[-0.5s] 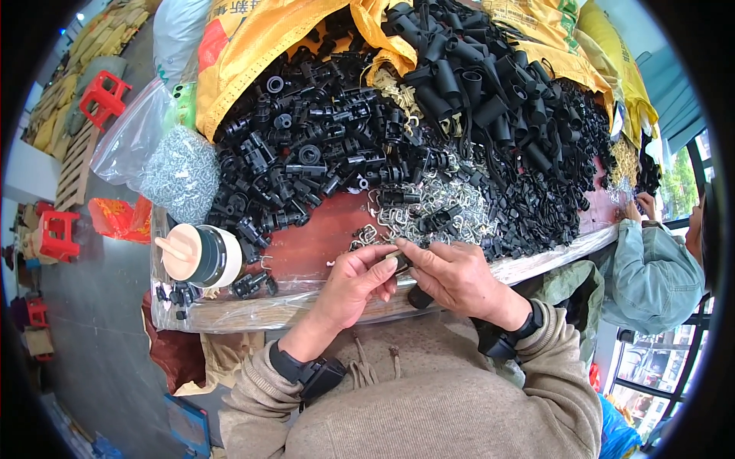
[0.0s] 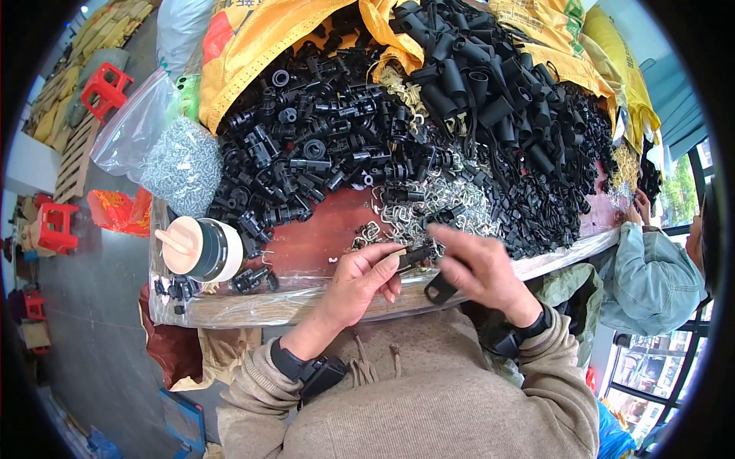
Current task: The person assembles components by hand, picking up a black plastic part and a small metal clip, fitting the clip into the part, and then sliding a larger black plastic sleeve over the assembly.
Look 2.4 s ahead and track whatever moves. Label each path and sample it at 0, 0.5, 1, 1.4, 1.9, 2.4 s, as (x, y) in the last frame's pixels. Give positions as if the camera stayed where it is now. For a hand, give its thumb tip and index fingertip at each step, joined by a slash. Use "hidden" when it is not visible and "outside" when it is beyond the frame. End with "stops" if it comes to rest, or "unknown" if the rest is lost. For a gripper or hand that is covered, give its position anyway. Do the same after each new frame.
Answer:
black plastic part with metal clip: (411, 257) (408, 271) (403, 274) (404, 279) (405, 286) (404, 278)
black plastic sleeve with window: (443, 287) (443, 267) (434, 270) (438, 277) (435, 283) (424, 277)
left hand: (394, 258)/(406, 248) (402, 270)/(413, 257) (401, 273)/(408, 259) (405, 284)/(409, 267) (410, 287)/(415, 274) (400, 270)/(402, 254)
right hand: (447, 259)/(438, 226) (467, 241)/(460, 225) (455, 257)/(447, 240) (458, 263)/(446, 248) (451, 272)/(439, 254) (433, 285)/(423, 249)

